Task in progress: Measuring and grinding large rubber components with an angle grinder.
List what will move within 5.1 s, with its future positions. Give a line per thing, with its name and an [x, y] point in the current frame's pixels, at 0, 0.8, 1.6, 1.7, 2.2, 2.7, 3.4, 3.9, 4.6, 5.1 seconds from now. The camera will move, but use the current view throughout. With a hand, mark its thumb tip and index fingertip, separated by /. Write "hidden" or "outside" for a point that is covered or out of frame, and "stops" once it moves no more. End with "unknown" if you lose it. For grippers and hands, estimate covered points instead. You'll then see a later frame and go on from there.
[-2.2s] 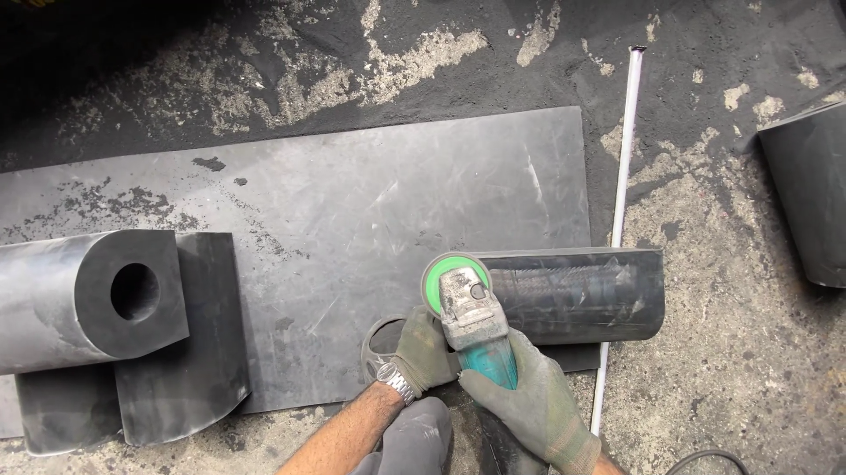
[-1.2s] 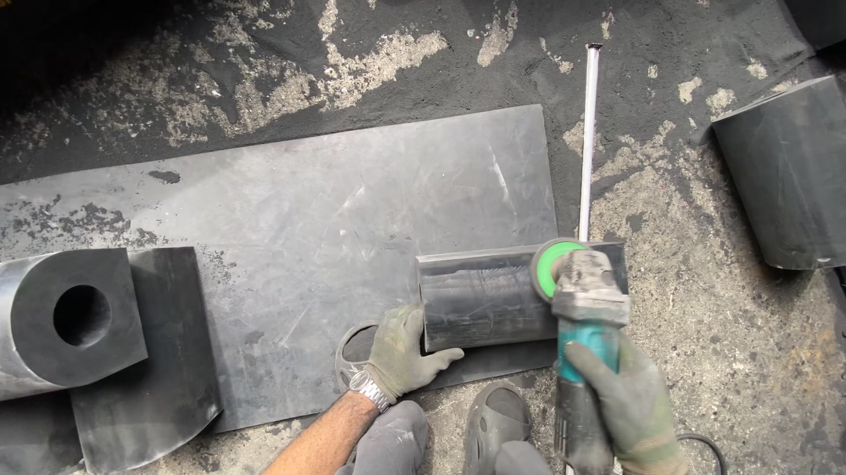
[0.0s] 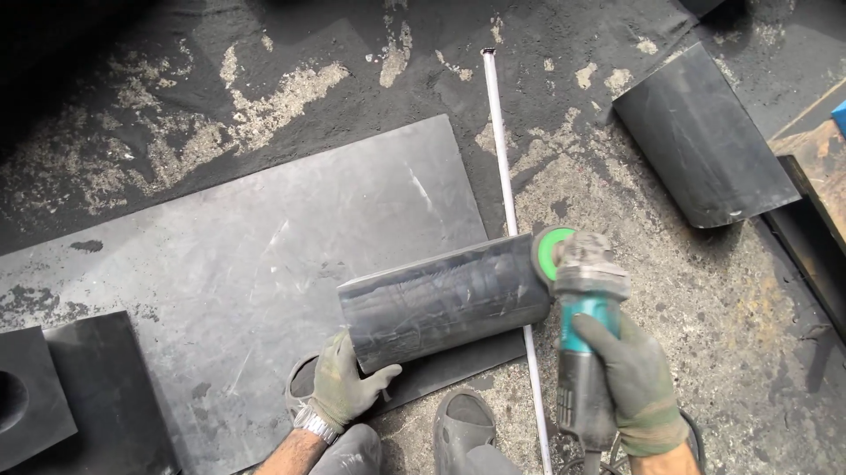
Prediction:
teal angle grinder with green disc: [590, 293] [667, 357] [711, 368] [729, 375] [771, 420] outside outside outside outside outside
black D-shaped rubber block with hole: [444, 302] [456, 283] [357, 294] [377, 285] [424, 347] [428, 358] [389, 393] [363, 327] [349, 315] [349, 315]
left hand: [397, 368]/[370, 334] [545, 333]/[545, 305] [271, 194]/[256, 205] [281, 222]/[271, 212] [414, 324]/[365, 314] [405, 329]/[365, 321] [353, 390]/[306, 374] [328, 309]/[300, 277] outside outside
right hand: [584, 324]/[578, 329] [655, 377]/[644, 365] [684, 396]/[683, 372] [699, 403]/[690, 379] outside/[822, 460] outside outside outside outside outside

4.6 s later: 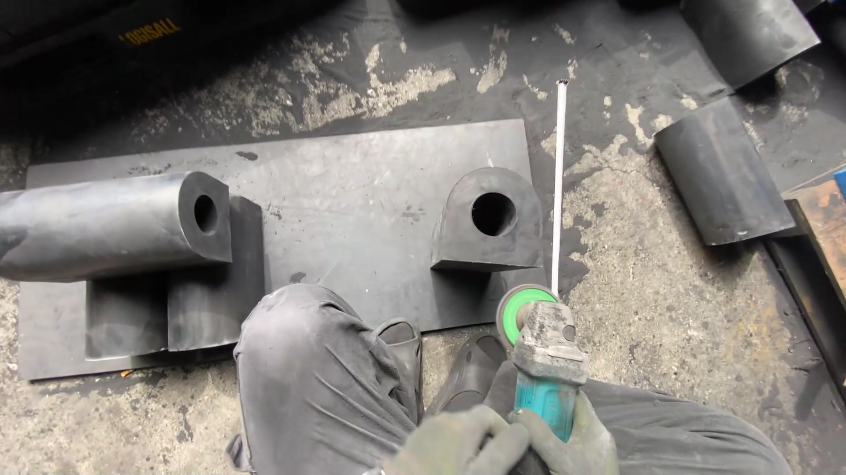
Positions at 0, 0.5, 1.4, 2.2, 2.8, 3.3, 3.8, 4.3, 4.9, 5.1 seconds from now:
teal angle grinder with green disc: [549, 363] [500, 343] [507, 339] [501, 338] [519, 337] [602, 357] [537, 350] [511, 344] [516, 330] [490, 331]
black D-shaped rubber block with hole: [486, 227] [486, 227] [486, 227] [486, 227] [486, 227] [493, 225] [483, 228] [494, 239] [495, 245] [494, 246]
left hand: [504, 445]/[503, 430] [461, 409]/[457, 404] [457, 396]/[445, 406] [509, 382]/[500, 393] [499, 403]/[501, 403] [497, 220]/[457, 182] [479, 202]/[470, 180] [486, 214]/[463, 201] [480, 198]/[474, 186] [478, 191]/[475, 183]
right hand: [523, 412]/[550, 374] [476, 390]/[503, 356] [478, 381]/[506, 349] [494, 386]/[519, 350] [503, 388]/[518, 349] [575, 388]/[583, 371] [512, 383]/[543, 357] [486, 375]/[526, 335] [487, 364]/[524, 326] [465, 364]/[506, 335]

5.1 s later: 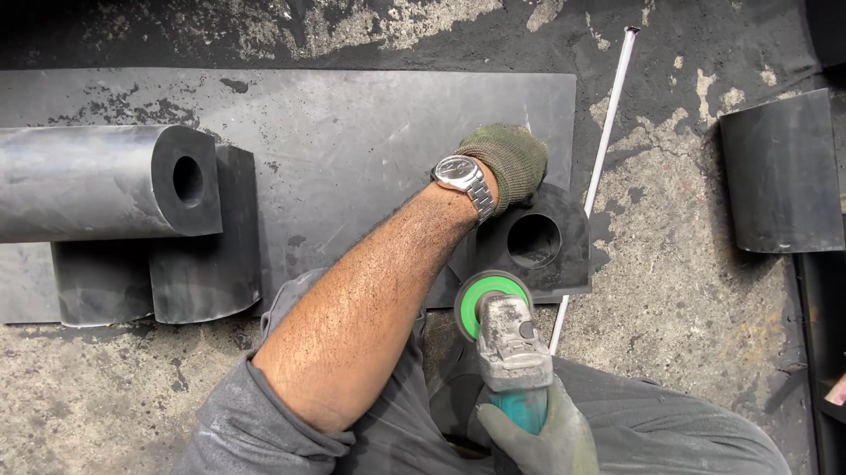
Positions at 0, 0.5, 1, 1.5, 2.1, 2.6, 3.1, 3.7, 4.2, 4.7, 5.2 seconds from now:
teal angle grinder with green disc: [514, 364] [523, 350] [513, 337] [517, 349] [524, 361] [522, 355] [518, 344] [571, 354] [598, 350] [588, 346] [572, 348]
right hand: [483, 407]/[529, 366] [488, 399]/[526, 350] [481, 382]/[523, 346] [488, 395]/[523, 359] [497, 405]/[523, 368] [496, 402]/[526, 362] [490, 389]/[523, 358] [535, 392]/[555, 365] [564, 382]/[588, 364] [549, 409]/[559, 372] [544, 421]/[544, 386]

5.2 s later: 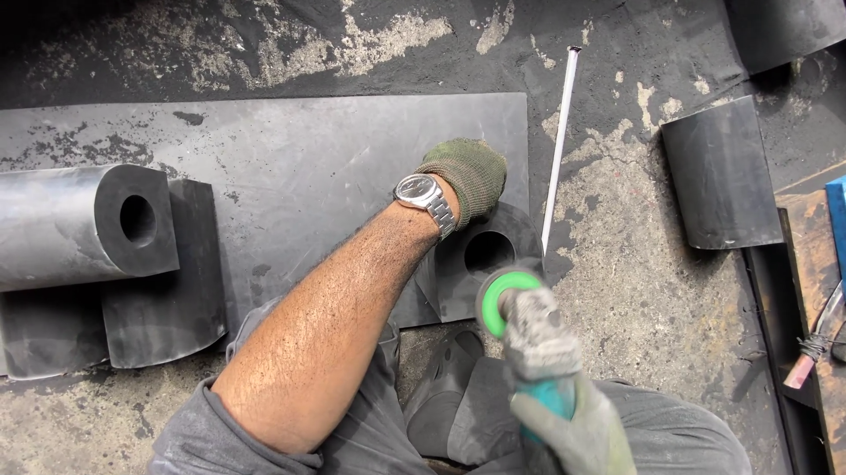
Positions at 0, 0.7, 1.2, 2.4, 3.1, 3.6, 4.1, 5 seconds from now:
teal angle grinder with green disc: [542, 354] [557, 360] [559, 373] [544, 379] [487, 399] [482, 385] [496, 386] [493, 378]
right hand: [520, 429]/[518, 394] [529, 398]/[550, 373] [530, 412]/[547, 377] [520, 424]/[540, 388] [467, 451]/[495, 387] [461, 437]/[489, 382] [470, 436]/[505, 381] [467, 429]/[507, 374]

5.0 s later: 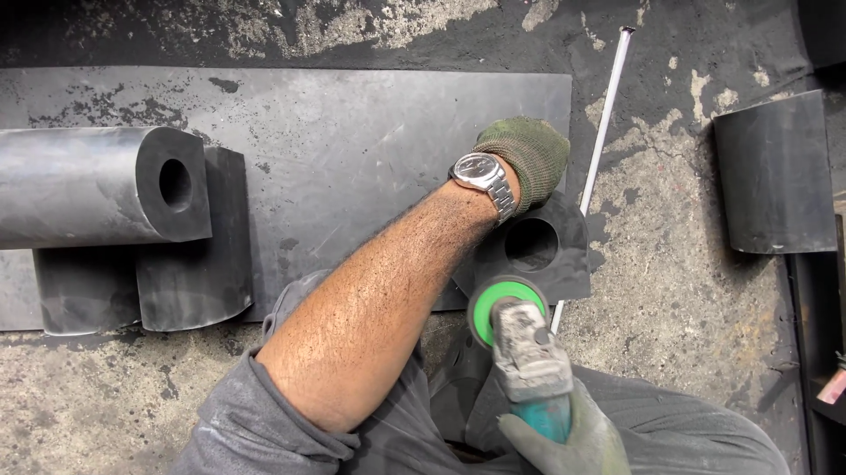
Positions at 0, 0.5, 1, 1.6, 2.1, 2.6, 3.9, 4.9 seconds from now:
teal angle grinder with green disc: [531, 369] [524, 354] [561, 375] [603, 344] [650, 374] [540, 417] [588, 388] [564, 398]
black D-shaped rubber block with hole: [526, 248] [529, 247] [529, 251] [527, 249] [520, 245] [514, 265] [511, 268] [511, 271]
left hand: [539, 171]/[541, 162] [539, 168]/[541, 162] [536, 174]/[537, 163] [529, 197]/[527, 186] [511, 207]/[507, 191] [562, 220]/[563, 214] [526, 193]/[530, 188] [526, 190]/[529, 187]
right hand: [504, 418]/[545, 366] [498, 403]/[534, 362] [532, 423]/[558, 368] [569, 383]/[589, 355] [619, 420]/[623, 391] [512, 458]/[551, 399] [560, 428]/[574, 388] [545, 449]/[575, 390]

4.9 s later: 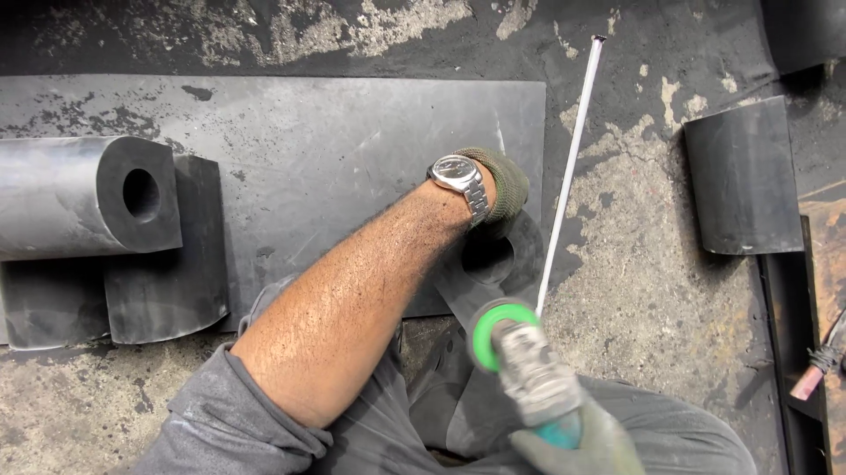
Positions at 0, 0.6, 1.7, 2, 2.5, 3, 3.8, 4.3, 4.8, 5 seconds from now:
teal angle grinder with green disc: [539, 388] [555, 351] [526, 386] [570, 349] [541, 390] [649, 364] [503, 393] [521, 394] [545, 359] [534, 362]
left hand: [498, 187]/[502, 184] [494, 191]/[503, 187] [479, 208]/[479, 203] [485, 198]/[488, 189] [484, 197]/[485, 192] [481, 213]/[478, 203] [508, 210]/[510, 206] [477, 201]/[483, 193] [480, 191]/[486, 185] [480, 191]/[484, 187]
right hand: [520, 438]/[550, 381] [531, 395]/[554, 370] [510, 436]/[532, 381] [546, 394]/[568, 349] [520, 437]/[542, 377] [616, 428]/[608, 397] [479, 437]/[512, 376] [497, 441]/[532, 377] [517, 403]/[549, 370] [512, 412]/[538, 364]

